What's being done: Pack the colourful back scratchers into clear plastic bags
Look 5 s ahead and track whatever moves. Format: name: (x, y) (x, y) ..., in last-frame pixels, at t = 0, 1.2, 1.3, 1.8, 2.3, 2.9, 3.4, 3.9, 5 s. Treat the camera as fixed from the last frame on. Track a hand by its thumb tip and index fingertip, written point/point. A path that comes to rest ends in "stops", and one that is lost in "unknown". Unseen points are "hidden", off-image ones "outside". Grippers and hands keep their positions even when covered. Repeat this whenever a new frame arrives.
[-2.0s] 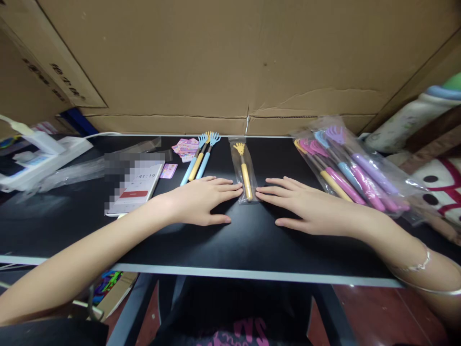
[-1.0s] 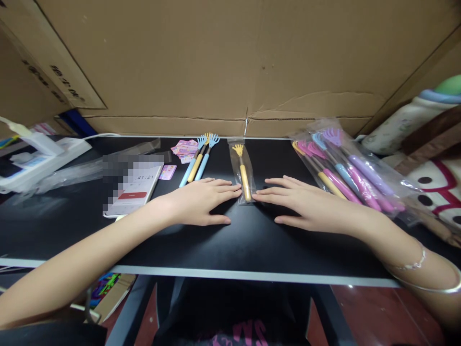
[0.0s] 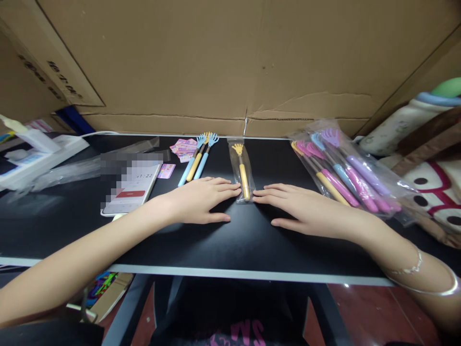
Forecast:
yellow back scratcher in clear bag: (242, 171) (242, 171) (242, 171) (242, 171) (242, 171) (242, 171) (243, 170) (245, 172) (258, 164)
left hand: (230, 220)/(241, 192) (231, 217)/(244, 188) (232, 218)/(246, 189) (231, 218)/(248, 194) (231, 221)/(244, 193) (235, 214)/(245, 193) (234, 205)/(242, 195) (237, 203)/(235, 192) (235, 180)/(243, 174)
right hand: (272, 220)/(252, 201) (271, 222)/(250, 197) (270, 221)/(250, 197) (269, 221)/(252, 197) (269, 221)/(251, 197) (264, 214)/(252, 198) (261, 204)/(253, 201) (260, 205)/(244, 203) (267, 186)/(259, 177)

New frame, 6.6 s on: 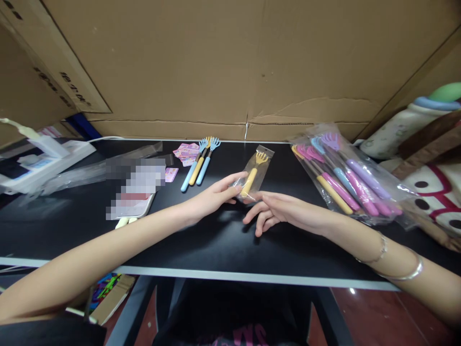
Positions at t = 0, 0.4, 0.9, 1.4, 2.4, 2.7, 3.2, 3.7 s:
yellow back scratcher in clear bag: (254, 173) (259, 171) (262, 167) (252, 171) (247, 179) (248, 179) (243, 176) (243, 175)
left hand: (245, 186)/(249, 174) (247, 195)/(251, 174) (248, 200)/(251, 178) (248, 203)/(246, 174) (242, 208)/(245, 204) (241, 212)/(246, 207) (240, 211)/(250, 208) (241, 210)/(252, 206)
right hand: (260, 196)/(242, 201) (251, 198)/(249, 198) (250, 203)/(253, 199) (251, 199)/(259, 188) (256, 205)/(253, 203) (258, 205)/(254, 205) (267, 197)/(259, 201) (266, 194)/(261, 193)

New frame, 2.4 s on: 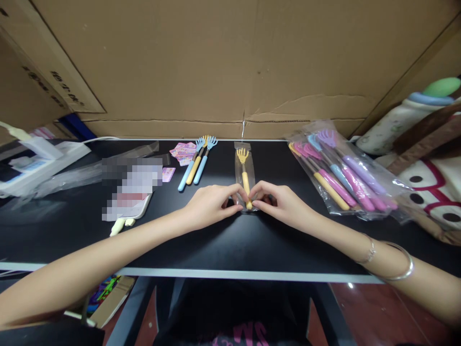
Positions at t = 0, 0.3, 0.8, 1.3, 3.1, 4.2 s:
yellow back scratcher in clear bag: (245, 177) (245, 177) (240, 174) (240, 174) hidden (362, 159)
left hand: (240, 206)/(243, 202) (239, 210)/(244, 205) (238, 209)/(248, 206) (239, 208)/(249, 204) (221, 198)/(242, 206) (233, 200)/(243, 203)
right hand: (254, 203)/(251, 201) (256, 203)/(252, 203) (265, 195)/(257, 199) (264, 192)/(259, 191) unknown

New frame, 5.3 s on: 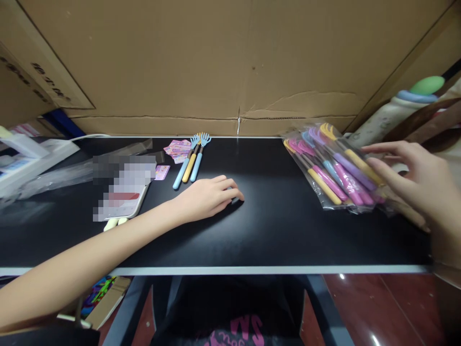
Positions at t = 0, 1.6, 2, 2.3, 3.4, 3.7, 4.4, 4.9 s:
empty clear plastic bag: hidden hidden (79, 171) (101, 171) (228, 176) (226, 175) (229, 172) (229, 172)
left hand: (229, 197)/(240, 199) (179, 147)/(184, 145) (128, 157)/(121, 148) unknown
right hand: (367, 162)/(361, 154) (255, 193)/(248, 193) (255, 194)/(248, 193) (255, 194)/(248, 193) (269, 158)/(267, 173) (264, 167)/(272, 172) (267, 164)/(277, 164) (268, 162)/(269, 164)

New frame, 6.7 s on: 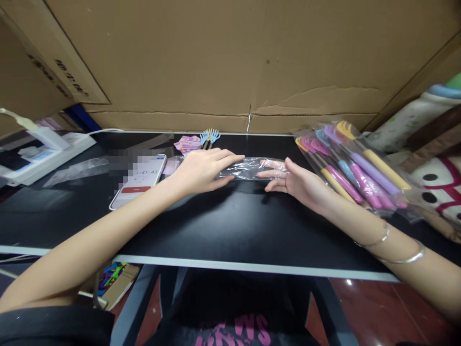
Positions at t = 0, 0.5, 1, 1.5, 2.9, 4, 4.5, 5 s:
left hand: (230, 174)/(240, 157) (231, 175)/(240, 158) (232, 179)/(241, 159) (231, 179)/(241, 159) (233, 181)/(244, 164) (236, 181)/(243, 165) (235, 179)/(243, 164) (235, 183)/(242, 163)
right hand: (280, 156)/(261, 164) (276, 162)/(262, 162) (282, 154)/(264, 163) (281, 155)/(263, 162) (272, 167)/(261, 169) (267, 176)/(255, 168) (271, 170)/(263, 166) (274, 166)/(266, 163)

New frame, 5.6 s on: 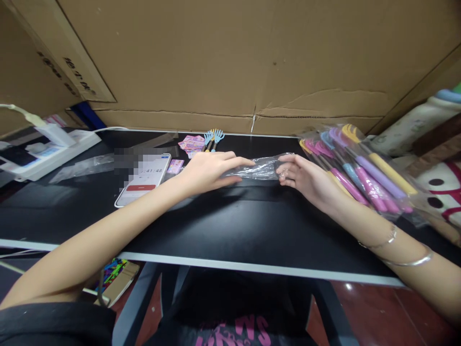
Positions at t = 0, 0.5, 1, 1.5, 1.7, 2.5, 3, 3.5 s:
empty clear plastic bag: (246, 168) (252, 143) (252, 145) (251, 146) (247, 151) (244, 161) (243, 161) (239, 164)
light blue back scratcher: (215, 146) (215, 146) (227, 154) (240, 162) (254, 163) (268, 174) (299, 146) (317, 150)
left hand: (240, 177)/(250, 162) (235, 157)/(242, 142) (232, 156)/(242, 143) (235, 157)/(243, 142) (235, 159)/(243, 146) (236, 169)/(243, 154) (234, 168)/(241, 154) (230, 168)/(239, 154)
right hand: (291, 155)/(282, 160) (256, 171)/(248, 168) (215, 172)/(207, 158) (243, 178)/(240, 179) (262, 181)/(258, 182) (278, 178)/(280, 178) (296, 155)/(295, 153) (316, 155)/(315, 161)

